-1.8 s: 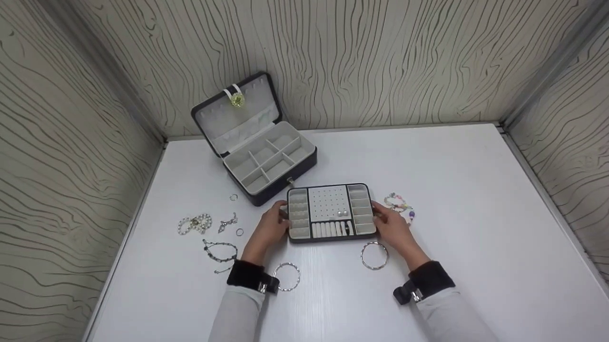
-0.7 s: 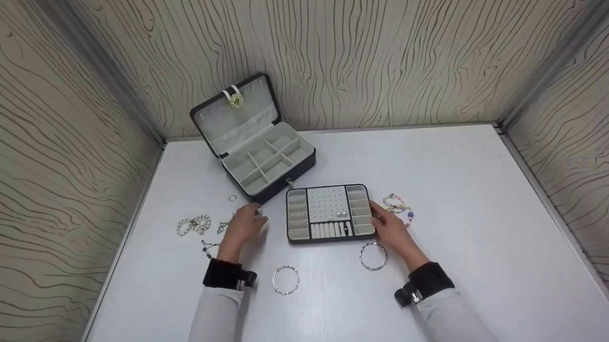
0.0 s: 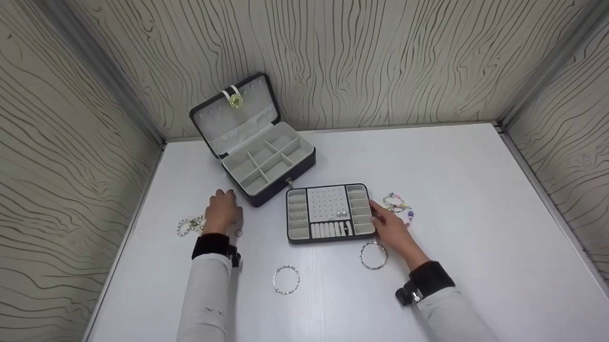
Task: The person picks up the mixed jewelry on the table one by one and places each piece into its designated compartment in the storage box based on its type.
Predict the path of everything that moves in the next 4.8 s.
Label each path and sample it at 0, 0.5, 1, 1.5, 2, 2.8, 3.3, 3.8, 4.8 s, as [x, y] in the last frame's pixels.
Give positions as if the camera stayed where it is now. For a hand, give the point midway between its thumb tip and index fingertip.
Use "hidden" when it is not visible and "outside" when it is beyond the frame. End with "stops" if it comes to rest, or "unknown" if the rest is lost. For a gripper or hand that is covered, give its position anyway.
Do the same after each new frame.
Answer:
small silver ring: hidden hidden hidden hidden hidden hidden [272, 202] [293, 209] [335, 224]
left hand: [243, 209] [243, 213] [238, 210] [239, 213] [242, 217] [239, 216] [282, 213] [313, 225] [339, 234]

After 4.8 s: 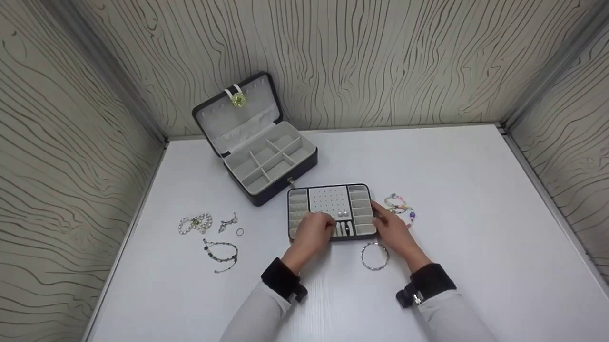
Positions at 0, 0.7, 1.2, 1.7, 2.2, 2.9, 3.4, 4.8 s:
left hand: [341, 234] [341, 237] [341, 240] [342, 239] [338, 236] [261, 232] [246, 238] [247, 240]

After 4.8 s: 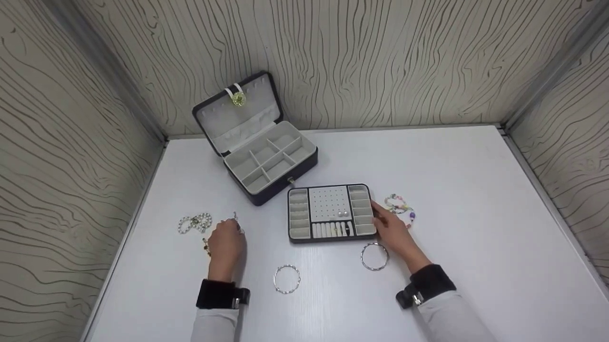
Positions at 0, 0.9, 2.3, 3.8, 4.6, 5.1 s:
small silver ring: [241, 231] [254, 227] [327, 225] [333, 225] stops
left hand: [247, 240] [263, 234] [333, 235] [340, 235] [338, 238] [334, 241]

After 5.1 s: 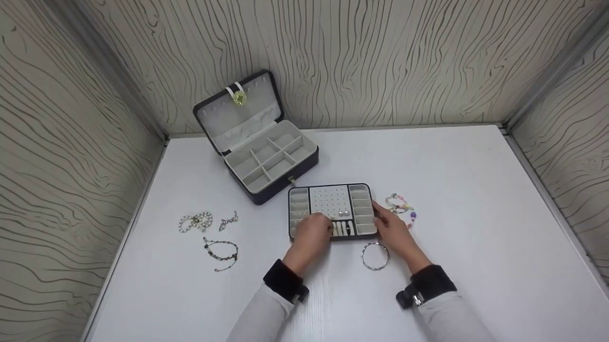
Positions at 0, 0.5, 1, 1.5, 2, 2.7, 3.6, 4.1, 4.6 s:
gray jewelry organizer tray: [332, 212] [332, 212] [332, 212] [331, 212] [332, 220] [333, 230] stops
left hand: [335, 240] [336, 238] [299, 224] [298, 231] [297, 240] [296, 246] [250, 189] [251, 188] unknown
right hand: [382, 217] [382, 217] [382, 217] [382, 218] [381, 224] [384, 236] stops

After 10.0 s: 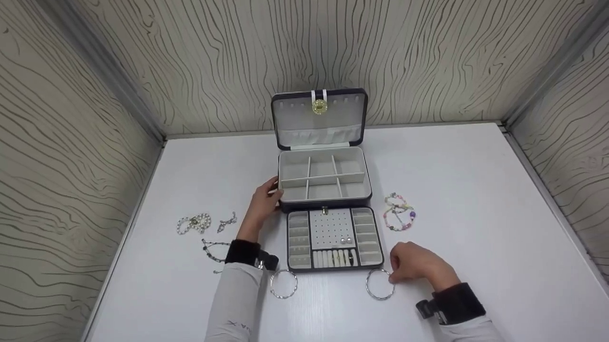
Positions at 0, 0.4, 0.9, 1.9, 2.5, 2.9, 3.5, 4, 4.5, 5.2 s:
silver bangle: [381, 284] [387, 282] [394, 279] [407, 257] [398, 219] [378, 191] [358, 181] [356, 187] [352, 188] [350, 189]
right hand: [402, 285] [405, 280] [411, 276] [413, 254] [413, 222] [393, 194] [373, 183] [367, 187] [360, 191] [362, 204]

